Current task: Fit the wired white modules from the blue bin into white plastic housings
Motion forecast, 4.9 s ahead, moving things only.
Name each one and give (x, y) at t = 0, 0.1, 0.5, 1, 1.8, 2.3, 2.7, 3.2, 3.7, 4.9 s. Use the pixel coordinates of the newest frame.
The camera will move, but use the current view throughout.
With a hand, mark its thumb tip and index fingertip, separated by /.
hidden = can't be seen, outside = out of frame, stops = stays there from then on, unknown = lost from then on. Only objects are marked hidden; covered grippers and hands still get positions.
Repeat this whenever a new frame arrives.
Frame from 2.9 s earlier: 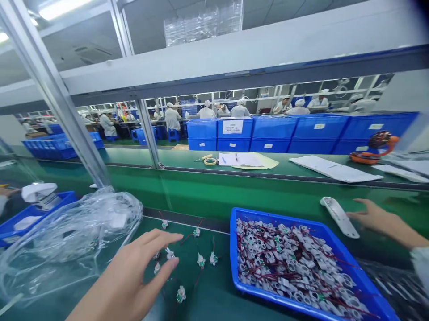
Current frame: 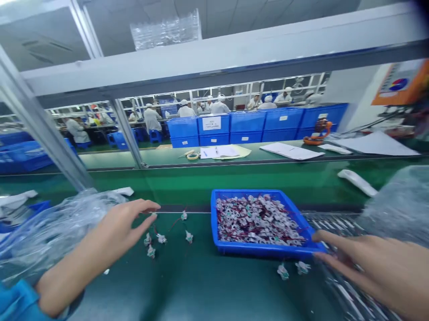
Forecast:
white plastic housing: (123, 192) (123, 192) (123, 192) (123, 192) (123, 192) (123, 192) (123, 192) (174, 185) (145, 188) (197, 223)
wired white module: (189, 237) (189, 237) (189, 237) (212, 253) (264, 269) stops
wired white module: (151, 252) (151, 252) (149, 256) (146, 260) (230, 273) (243, 278) stops
wired white module: (184, 216) (184, 216) (184, 216) (184, 216) (184, 216) (184, 216) (184, 216) (186, 219) (188, 224) (215, 220)
left hand: (158, 215)/(161, 211) (144, 225)/(149, 219) (154, 251)/(159, 239) (146, 248)/(155, 244) (233, 265)/(246, 268) (233, 257)/(245, 243) (167, 191)/(167, 185) (180, 192)/(179, 189) (176, 203)/(172, 201) (203, 242)/(209, 239)
right hand: (318, 254)/(309, 244) (298, 248)/(289, 237) (186, 234)/(185, 223) (215, 241)/(215, 250) (274, 258)/(268, 265) (282, 264)/(262, 252) (221, 233)/(217, 242) (182, 224)/(181, 217) (194, 216)/(201, 225) (224, 218)/(220, 219)

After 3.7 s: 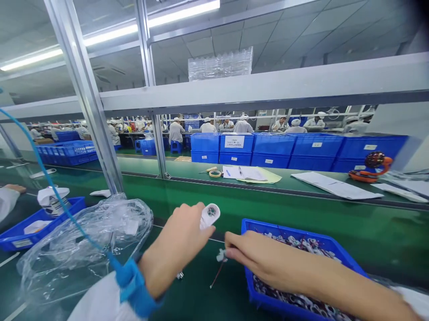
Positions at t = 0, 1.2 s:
white plastic housing: (208, 217) (256, 270)
wired white module: (221, 256) (251, 257)
left hand: (209, 227)/(204, 223) (238, 285)/(245, 283)
right hand: (230, 249)/(236, 261) (263, 258)/(257, 258)

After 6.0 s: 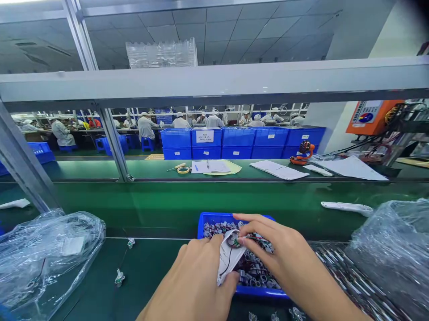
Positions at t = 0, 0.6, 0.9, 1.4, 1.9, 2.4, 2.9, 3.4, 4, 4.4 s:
white plastic housing: (229, 256) (218, 252) (221, 248) (238, 244) (271, 198) (269, 200) (288, 199) stops
wired white module: (234, 240) (232, 250) (230, 244) (238, 240) hidden hidden hidden hidden hidden hidden
wired white module: hidden hidden hidden hidden hidden hidden hidden (243, 252) (227, 222) (229, 216)
left hand: (229, 272)/(235, 262) (224, 278)/(227, 274) (223, 268)/(225, 265) (231, 265)/(238, 253) (256, 262)/(234, 221) (227, 271)/(229, 262) (229, 245)/(234, 259) (238, 225)/(232, 238) (230, 207)/(224, 214) (228, 202)/(222, 209)
right hand: (244, 234)/(239, 242) (239, 248)/(236, 255) (240, 243)/(234, 248) (244, 239)/(241, 239) (281, 192)/(281, 191) (277, 198)/(279, 198) (315, 270)/(323, 275) (322, 232)/(332, 245) (246, 212)/(244, 220) (237, 217)/(241, 233)

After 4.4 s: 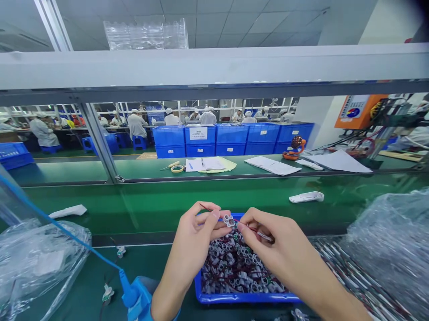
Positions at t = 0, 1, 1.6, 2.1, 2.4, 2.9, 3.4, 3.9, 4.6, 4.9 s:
white plastic housing: (68, 211) (68, 211) (68, 211) (68, 211) (68, 211) (68, 211) (155, 193) (256, 216) (236, 232) (237, 236)
wired white module: (229, 221) (241, 233) (232, 227) (230, 252) (239, 237) (253, 216) (254, 213) (261, 215) (239, 227) (238, 231)
left hand: (227, 206)/(220, 213) (235, 228)/(243, 228) (229, 223)/(228, 208) (237, 242)/(242, 240) (243, 250)/(244, 240) (156, 201)/(156, 193) (158, 201)/(155, 197) (235, 230)/(225, 230) (244, 254)/(243, 245) (244, 256)/(244, 245)
right hand: (238, 222)/(242, 240) (233, 245)/(226, 221) (223, 230)/(217, 230) (231, 245)/(220, 244) (222, 263)/(212, 249) (252, 216)/(244, 211) (256, 210)/(253, 216) (266, 211)/(262, 218) (245, 219)/(245, 231) (245, 223)/(244, 234)

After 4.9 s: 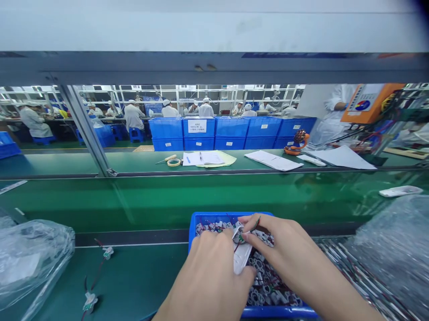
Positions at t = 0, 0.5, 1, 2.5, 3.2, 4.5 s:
white plastic housing: (241, 251) (245, 255) (245, 267) (243, 253) (264, 196) hidden
wired white module: (239, 235) (243, 240) (243, 253) (244, 233) hidden hidden
left hand: (245, 267)/(245, 252) (246, 271)/(249, 262) (238, 282)/(241, 278) (244, 268)/(247, 238) (231, 259)/(215, 216) outside/(69, 308)
right hand: (247, 226)/(245, 239) (253, 236)/(251, 248) (256, 248)/(252, 261) (248, 234)/(240, 228) (273, 193)/(276, 193) (199, 230)/(190, 232)

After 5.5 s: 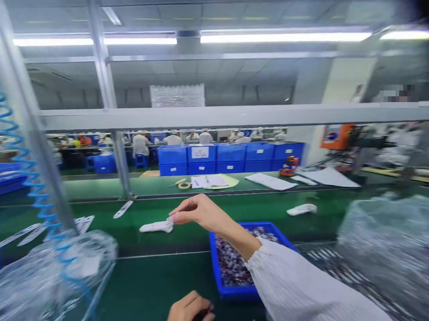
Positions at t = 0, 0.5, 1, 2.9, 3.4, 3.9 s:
white plastic housing: (156, 227) (156, 227) (156, 227) hidden (238, 273) (248, 278)
wired white module: (170, 222) (285, 208) (296, 206) (237, 239) (237, 243) hidden
right hand: (166, 215)/(170, 218) (302, 200)/(295, 200) (306, 195)/(297, 199) (244, 232)/(241, 240) (241, 236)/(242, 247) (246, 244)/(245, 248)

